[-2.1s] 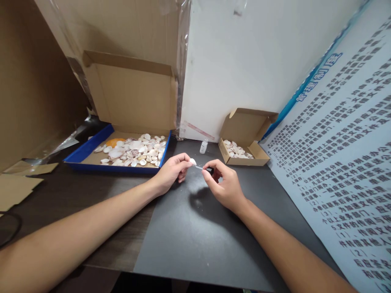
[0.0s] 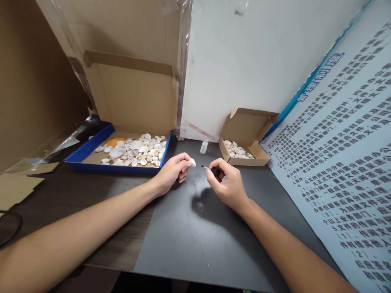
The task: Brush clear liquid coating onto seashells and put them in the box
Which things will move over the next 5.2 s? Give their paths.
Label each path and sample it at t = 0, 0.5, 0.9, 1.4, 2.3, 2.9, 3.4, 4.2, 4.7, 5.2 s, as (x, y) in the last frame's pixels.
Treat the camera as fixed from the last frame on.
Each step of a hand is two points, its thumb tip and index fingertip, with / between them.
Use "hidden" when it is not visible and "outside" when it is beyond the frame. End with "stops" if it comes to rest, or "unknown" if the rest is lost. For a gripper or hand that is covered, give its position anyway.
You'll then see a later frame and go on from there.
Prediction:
small brush with black cap handle: (211, 169) (207, 169) (207, 165) (204, 170) (196, 170) (200, 153) (199, 155) (197, 158) stops
left hand: (194, 164)/(190, 165) (194, 163)/(190, 164) (195, 161)/(190, 162) (194, 161)/(187, 163) (143, 139)/(141, 144) (147, 147)/(152, 150) (146, 157)/(153, 161) (158, 156)/(160, 156) (158, 151)/(160, 154) (159, 147)/(160, 153)
right hand: (207, 172)/(209, 174) (205, 172)/(205, 172) (207, 172)/(205, 169) (203, 175)/(202, 174) (197, 175)/(196, 173) (202, 154)/(197, 155) (198, 161)/(198, 159) (197, 161)/(198, 162) stops

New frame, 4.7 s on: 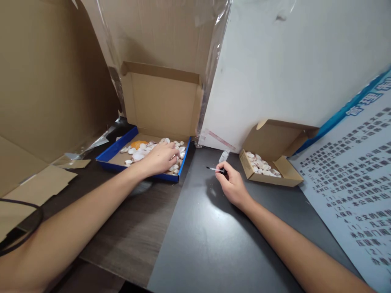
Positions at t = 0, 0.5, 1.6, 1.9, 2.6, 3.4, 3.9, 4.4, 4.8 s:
small brush with black cap handle: (218, 170) (217, 171) hidden hidden (224, 169) (225, 172) stops
small white seashell: hidden (179, 155) (204, 170) (212, 174) (211, 173) (209, 173) (211, 176) stops
left hand: (177, 157)/(178, 160) (179, 154)/(179, 160) (216, 170)/(216, 168) (215, 177)/(214, 173) (214, 175)/(214, 172) (214, 174)/(214, 176) (216, 178)/(215, 176) (216, 179)/(215, 172) (217, 181)/(215, 178)

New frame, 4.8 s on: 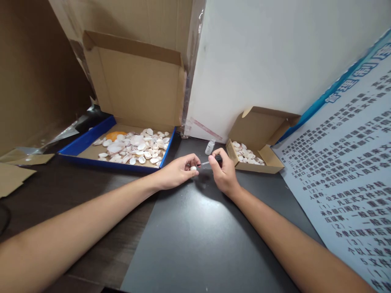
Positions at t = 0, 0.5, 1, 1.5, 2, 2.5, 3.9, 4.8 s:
small white seashell: (194, 168) (197, 168) (197, 169) (197, 165) (197, 165) (198, 166) (196, 161) (196, 159)
left hand: (201, 172)/(199, 169) (201, 172)/(199, 168) (202, 170)/(200, 169) (202, 168)/(197, 169) (202, 169)/(197, 169) (202, 170)/(197, 170) (200, 164)/(195, 163) (201, 160)/(192, 163)

